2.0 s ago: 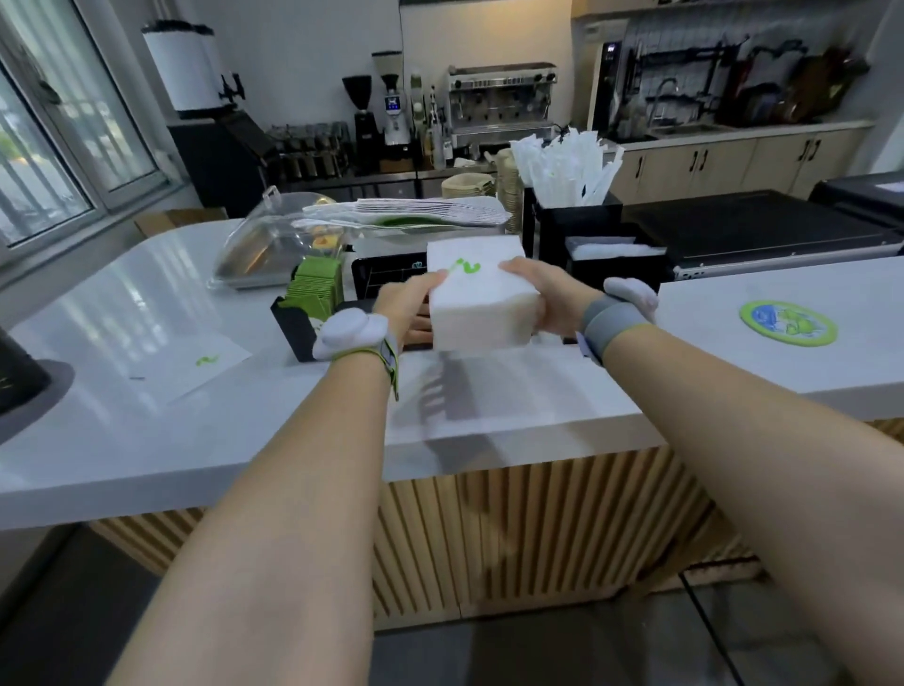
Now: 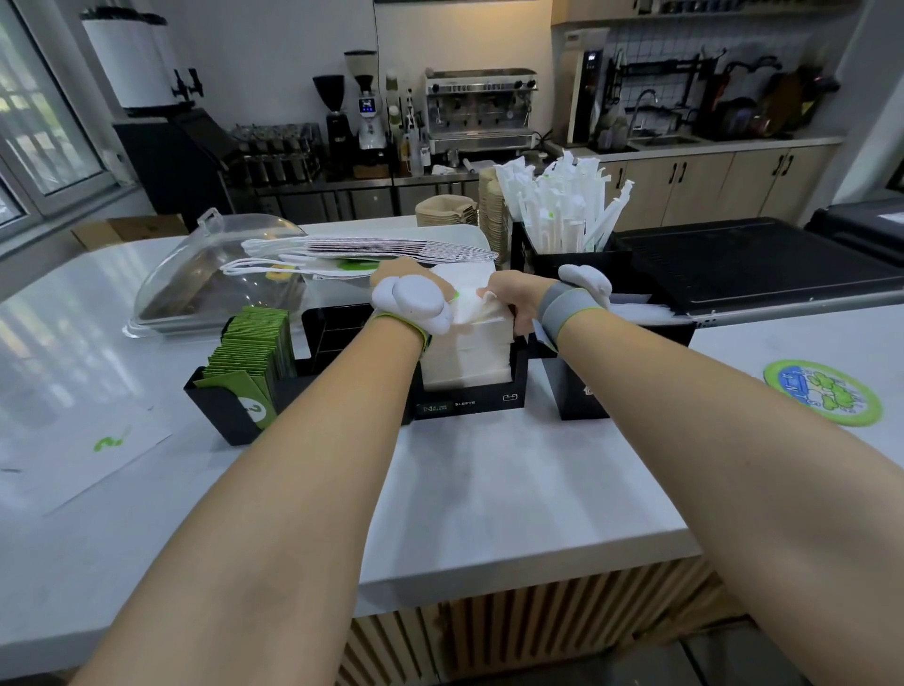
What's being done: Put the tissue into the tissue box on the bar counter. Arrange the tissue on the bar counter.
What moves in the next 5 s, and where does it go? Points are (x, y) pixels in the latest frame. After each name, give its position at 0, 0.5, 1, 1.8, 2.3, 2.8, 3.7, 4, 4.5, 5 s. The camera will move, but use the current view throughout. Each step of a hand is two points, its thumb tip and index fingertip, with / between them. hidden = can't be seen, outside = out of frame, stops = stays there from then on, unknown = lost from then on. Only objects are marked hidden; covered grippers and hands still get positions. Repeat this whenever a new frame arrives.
thin bunch of white tissues with green logo: (88, 453) (88, 453) (88, 453) (88, 453) (88, 453) (95, 450) (107, 446) (120, 451) (81, 411) (107, 404)

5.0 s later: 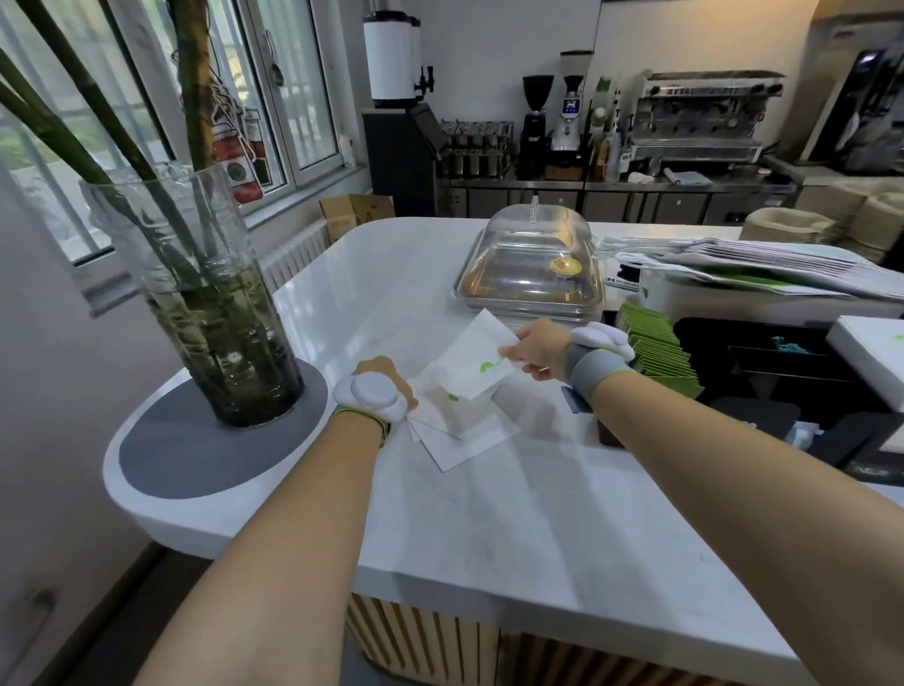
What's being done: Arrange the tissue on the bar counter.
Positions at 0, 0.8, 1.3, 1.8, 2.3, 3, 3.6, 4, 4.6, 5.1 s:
thin bunch of white tissues with green logo: (472, 371) (440, 386) (456, 400) (450, 376) (463, 426) (460, 373) (454, 405) (466, 363) (469, 423) (478, 363)
left hand: (414, 391)/(393, 392) (395, 388)/(386, 395) (413, 379)/(414, 372) (408, 345)/(415, 339) (441, 410)/(416, 387) (443, 352)/(444, 351) (426, 390)/(427, 386) (441, 361)/(446, 357) (414, 393)/(417, 408) (474, 373)/(464, 368)
right hand: (502, 350)/(503, 349) (453, 359)/(460, 362) (444, 363)/(464, 355) (471, 359)/(482, 363) (490, 400)/(497, 398) (491, 368)/(510, 376) (494, 376)/(503, 385) (498, 333)/(495, 363) (499, 388)/(513, 388) (489, 365)/(490, 359)

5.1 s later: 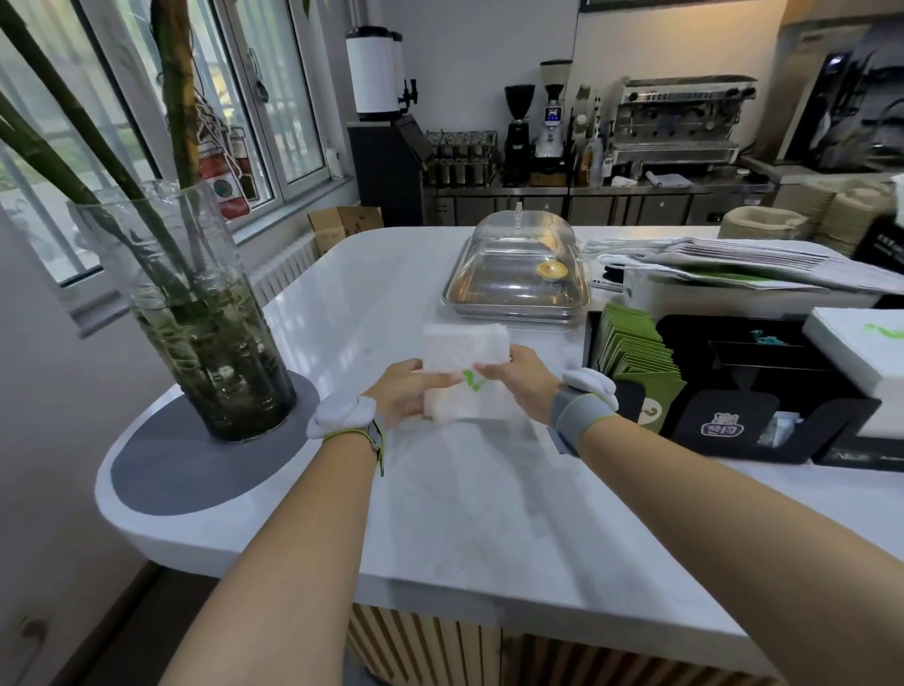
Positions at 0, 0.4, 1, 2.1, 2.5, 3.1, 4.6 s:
thin bunch of white tissues with green logo: (466, 372) (459, 385) (461, 336) (468, 356) (450, 326) (450, 354) (467, 383)
left hand: (463, 381)/(453, 377) (464, 391)/(458, 375) (459, 338)/(458, 335) (479, 376)/(477, 366) (449, 329)/(467, 326) (438, 362)/(443, 358) (474, 387)/(469, 377)
right hand: (477, 373)/(478, 367) (462, 400)/(469, 380) (455, 360)/(461, 353) (451, 390)/(459, 371) (456, 354)/(467, 351) (469, 361)/(470, 353) (467, 401)/(473, 393)

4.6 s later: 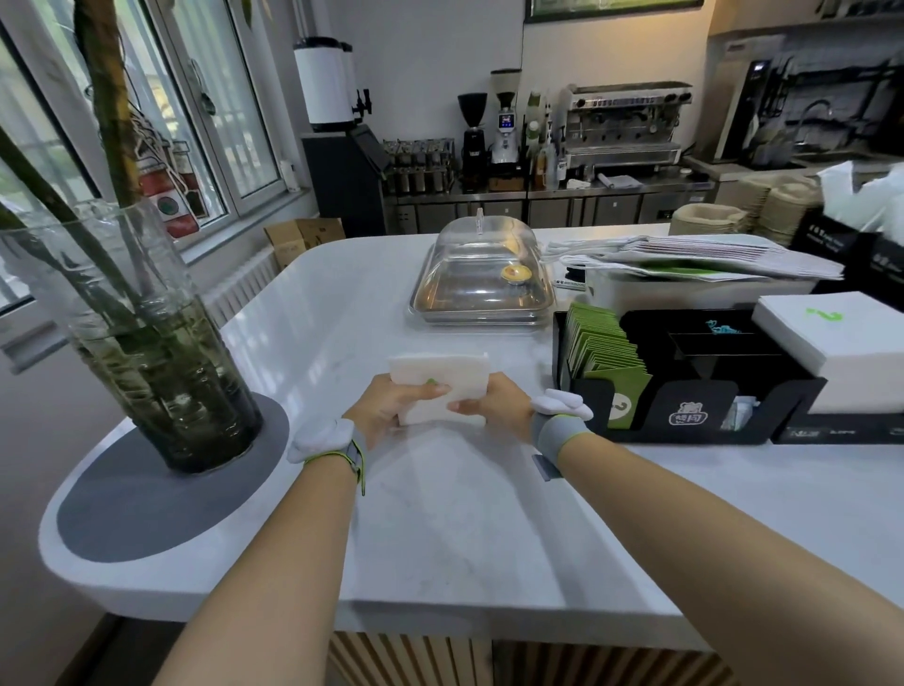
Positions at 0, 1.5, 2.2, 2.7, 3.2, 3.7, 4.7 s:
thin bunch of white tissues with green logo: (441, 388) (419, 400) (424, 397) (508, 336) (803, 342) (876, 300) (856, 318)
left hand: (448, 391)/(443, 381) (400, 381)/(401, 380) (415, 407)/(414, 402) (467, 346)/(467, 353) (766, 340)/(749, 350) (834, 299)/(818, 312) (811, 319)/(802, 326)
right hand: (443, 405)/(448, 397) (447, 375)/(450, 381) (453, 400)/(453, 403) (549, 344)/(553, 344) (839, 344)/(840, 343) outside outside

